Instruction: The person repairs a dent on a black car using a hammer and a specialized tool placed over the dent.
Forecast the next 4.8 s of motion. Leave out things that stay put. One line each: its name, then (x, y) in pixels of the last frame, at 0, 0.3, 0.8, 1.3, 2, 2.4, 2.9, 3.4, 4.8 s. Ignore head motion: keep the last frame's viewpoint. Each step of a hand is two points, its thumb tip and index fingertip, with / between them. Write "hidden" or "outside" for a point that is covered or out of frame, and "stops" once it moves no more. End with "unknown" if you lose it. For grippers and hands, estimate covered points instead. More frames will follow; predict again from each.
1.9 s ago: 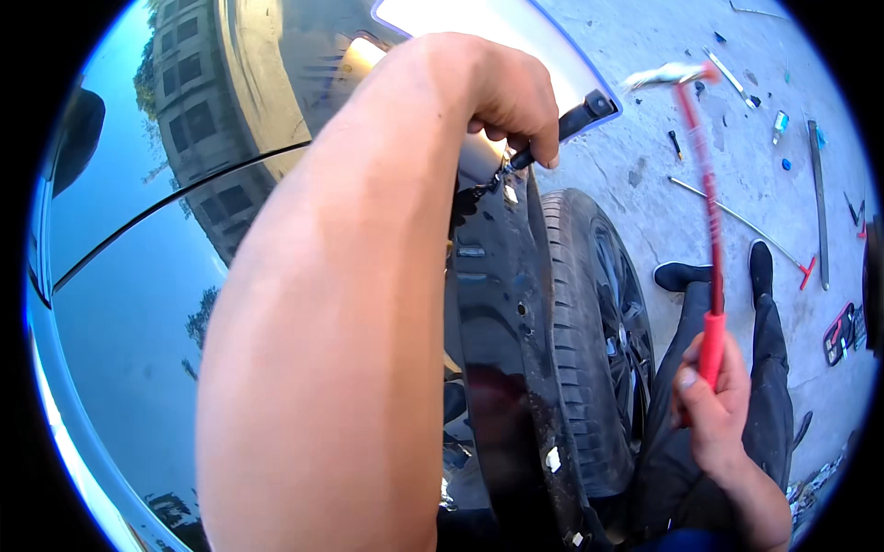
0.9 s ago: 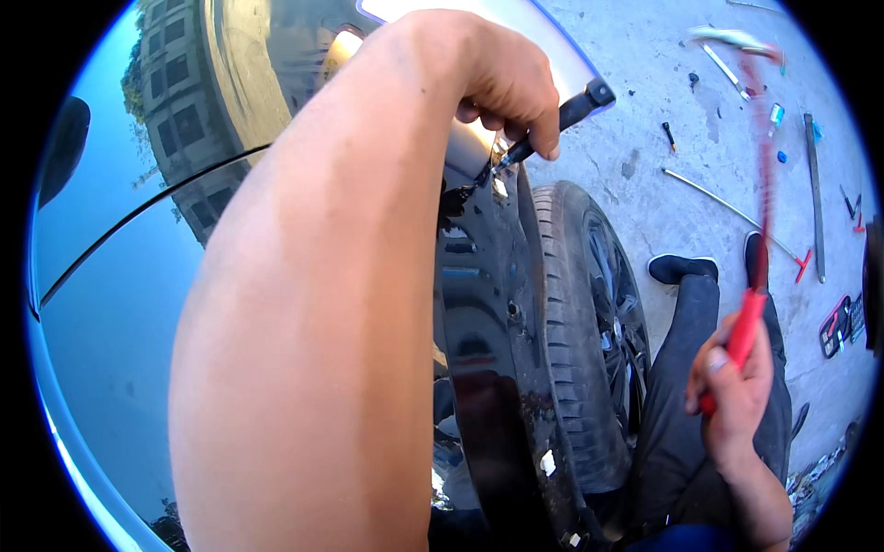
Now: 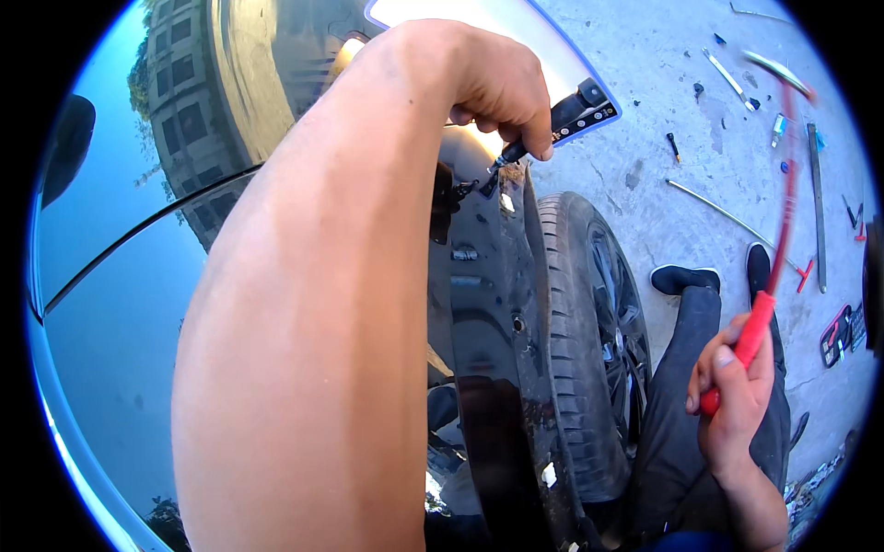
red-handled hammer: (786, 228) (805, 226) (716, 239) (799, 260) (739, 246) (721, 230) (791, 239) (764, 221) (797, 245)
black tap-down punch: (547, 124) (541, 131) (550, 137) (558, 143) (561, 142) (551, 135) (535, 125) (550, 132) (554, 141)
left hand: (533, 154)/(510, 146) (527, 154)/(506, 145) (540, 167)/(515, 154) (541, 173)/(519, 162) (544, 168)/(522, 158) (539, 161)/(517, 149) (523, 152)/(505, 142) (537, 158)/(509, 144) (554, 170)/(529, 155)
right hand: (710, 355)/(717, 338) (713, 350)/(721, 332) (695, 373)/(701, 354) (705, 366)/(712, 349) (697, 368)/(704, 351) (695, 362)/(701, 349) (705, 353)/(709, 335) (718, 358)/(722, 338) (709, 364)/(717, 346)

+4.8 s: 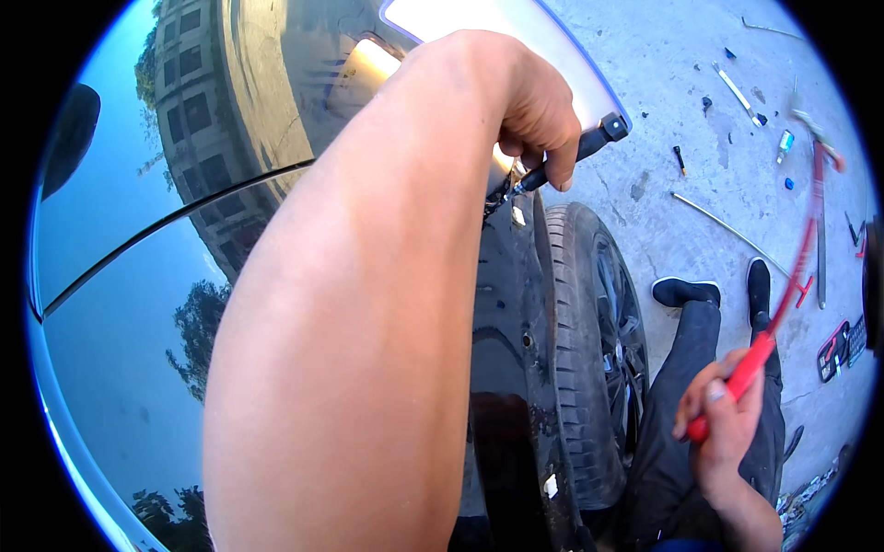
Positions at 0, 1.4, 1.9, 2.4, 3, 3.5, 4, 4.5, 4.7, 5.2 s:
red-handled hammer: (800, 269) (727, 259) (810, 267) (762, 248) (740, 265) (813, 277) (774, 246) (763, 259) (813, 257) (729, 256)
black tap-down punch: (568, 156) (567, 158) (561, 147) (566, 150) (562, 150) (552, 142) (551, 137) (546, 140) (561, 139) (551, 139)
left hand: (567, 186)/(542, 169) (565, 192)/(541, 175) (553, 182)/(526, 164) (564, 184)/(532, 163) (560, 181)/(527, 161) (548, 181)/(523, 162) (544, 172)/(516, 150) (548, 175)/(518, 153) (553, 171)/(529, 156) (545, 176)/(515, 152)
right hand: (708, 382)/(717, 364) (697, 389)/(702, 372) (718, 374)/(724, 355) (710, 384)/(717, 369) (698, 396)/(706, 378) (714, 384)/(721, 365) (712, 377)/(719, 360) (692, 385)/(700, 363) (718, 374)/(725, 352) (690, 389)/(698, 369)

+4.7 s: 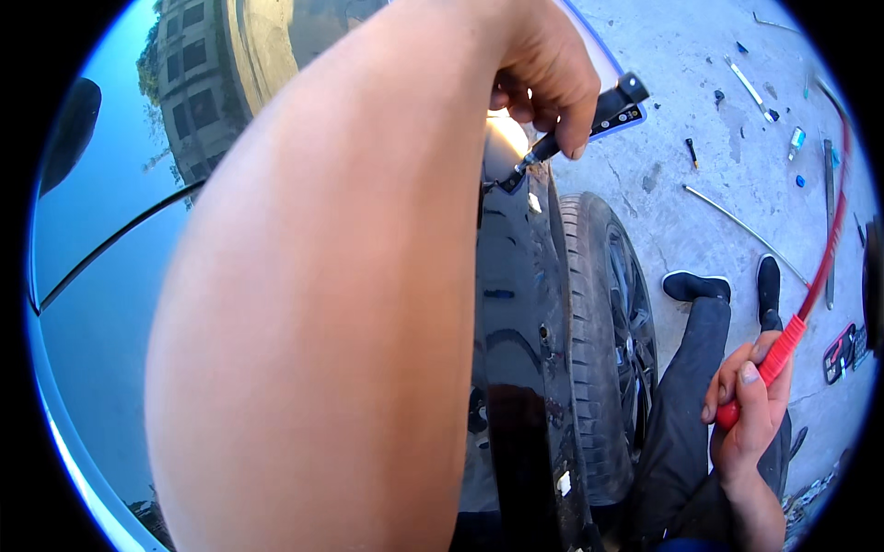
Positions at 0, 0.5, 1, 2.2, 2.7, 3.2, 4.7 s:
red-handled hammer: (829, 255) (747, 249) (817, 266) (820, 238) (749, 224) (797, 258) (798, 226)
black tap-down punch: (580, 123) (569, 123) (569, 125) (561, 108) (561, 110) (576, 123) (578, 107)
left hand: (572, 155)/(546, 140) (563, 161)/(531, 136) (562, 155)/(544, 138) (553, 141)/(538, 127) (544, 134)/(525, 120) (556, 147)/(541, 135) (569, 137)/(544, 125)
right hand: (733, 370)/(740, 349) (705, 386)/(713, 365) (718, 373)/(725, 352) (725, 356)/(731, 337) (710, 358)/(716, 339) (710, 372)/(716, 356) (711, 332)/(719, 315)

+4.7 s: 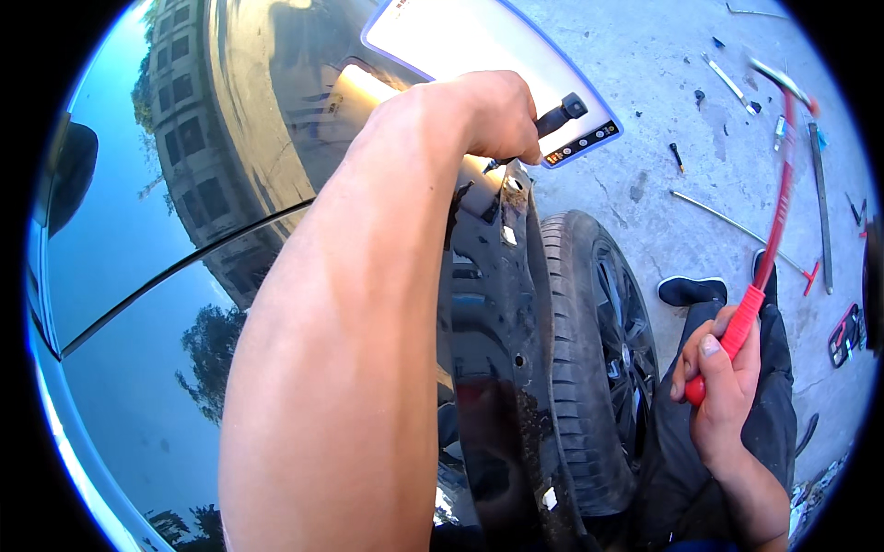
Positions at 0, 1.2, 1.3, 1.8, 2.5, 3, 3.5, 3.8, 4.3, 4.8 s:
red-handled hammer: (779, 221) (745, 210) (767, 232) (746, 212) (773, 208) (703, 202) (731, 218) (747, 223) (772, 211) (710, 224)
black tap-down punch: (539, 130) (521, 121) (522, 130) (533, 120) (513, 118) (502, 114) (516, 123) (518, 132) (521, 124) (528, 131)
left hand: (531, 162)/(506, 152) (526, 158)/(504, 145) (524, 161)/(499, 151) (526, 152)/(502, 140) (513, 156)/(488, 147) (511, 152)/(481, 142) (515, 155)/(488, 148) (516, 162)/(490, 155) (515, 163)/(490, 155) (528, 164)/(506, 151)
right hand: (693, 343)/(702, 324) (687, 352)/(694, 331) (683, 354)/(689, 333) (686, 345)/(693, 324) (692, 343)/(698, 324) (683, 341)/(690, 321) (683, 359)/(687, 338) (690, 355)/(698, 333) (694, 351)/(700, 332) (685, 355)/(692, 337)

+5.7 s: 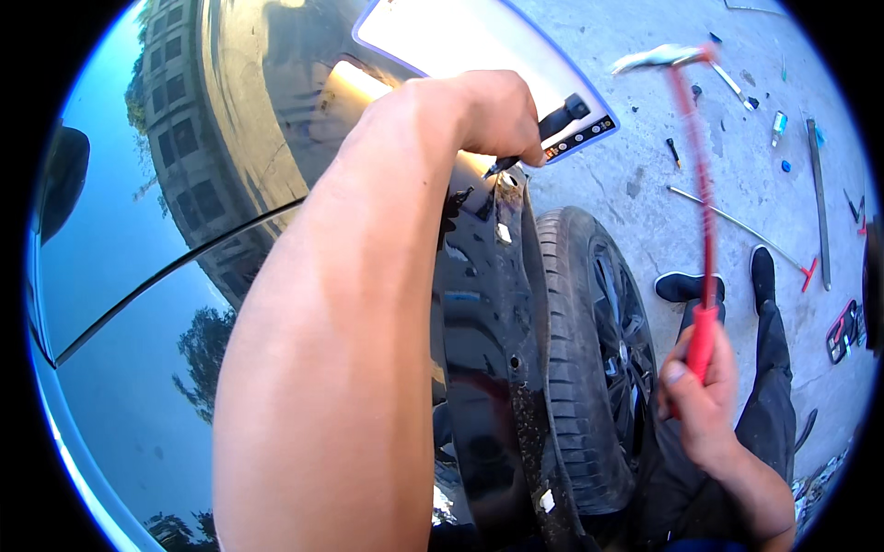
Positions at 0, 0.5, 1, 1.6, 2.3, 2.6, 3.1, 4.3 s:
red-handled hammer: (707, 224) (726, 235) (773, 215) (788, 215) (782, 205) (771, 219) (746, 206) (717, 206)
right hand: (672, 364)/(682, 347) (676, 358)/(682, 342) (711, 329)/(714, 316) (707, 330)/(712, 315) (702, 330)/(710, 315) (695, 329)/(701, 315) (698, 338)/(702, 318) (683, 339)/(690, 325)

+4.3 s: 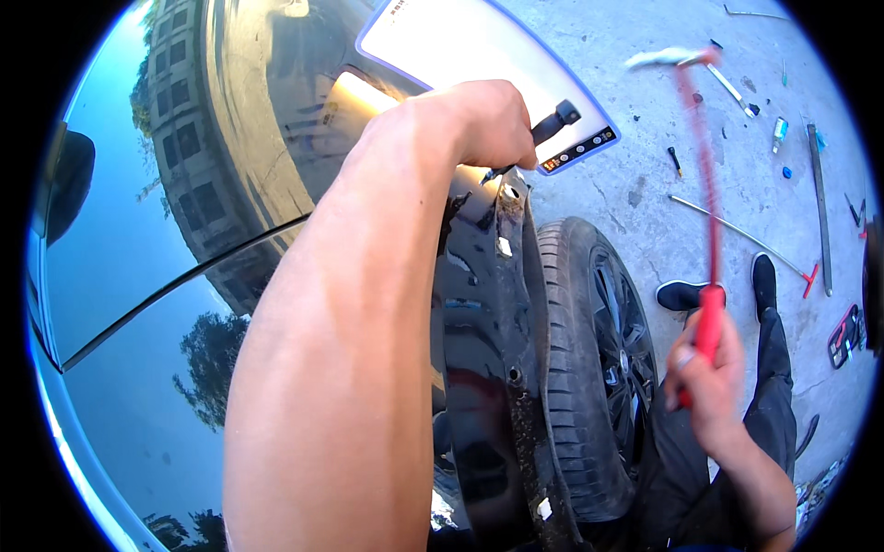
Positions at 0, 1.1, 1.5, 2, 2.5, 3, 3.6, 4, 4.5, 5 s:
red-handled hammer: (713, 214) (774, 221) (703, 225) (760, 203) (661, 227) (777, 217) (767, 218) (689, 224) (751, 201) (662, 217)
black tap-down punch: (535, 135) (525, 138) (527, 141) (527, 121) (519, 127) (527, 128) (525, 125) (513, 134) stops
left hand: (530, 164)/(508, 157) (523, 161)/(496, 157) (520, 159)/(493, 157) (521, 153)/(496, 149) (516, 151)/(492, 148) (524, 155)/(500, 150) (518, 155)/(498, 149) (508, 156)/(485, 152) stops
right hand: (679, 350)/(686, 335) (693, 331)/(699, 315) (673, 346)/(683, 325) (692, 326)/(698, 310) (660, 348)/(666, 334) (689, 335)/(695, 318) (688, 332)/(695, 316) (665, 344)/(673, 327) (684, 327)/(692, 310) (660, 348)/(665, 328)

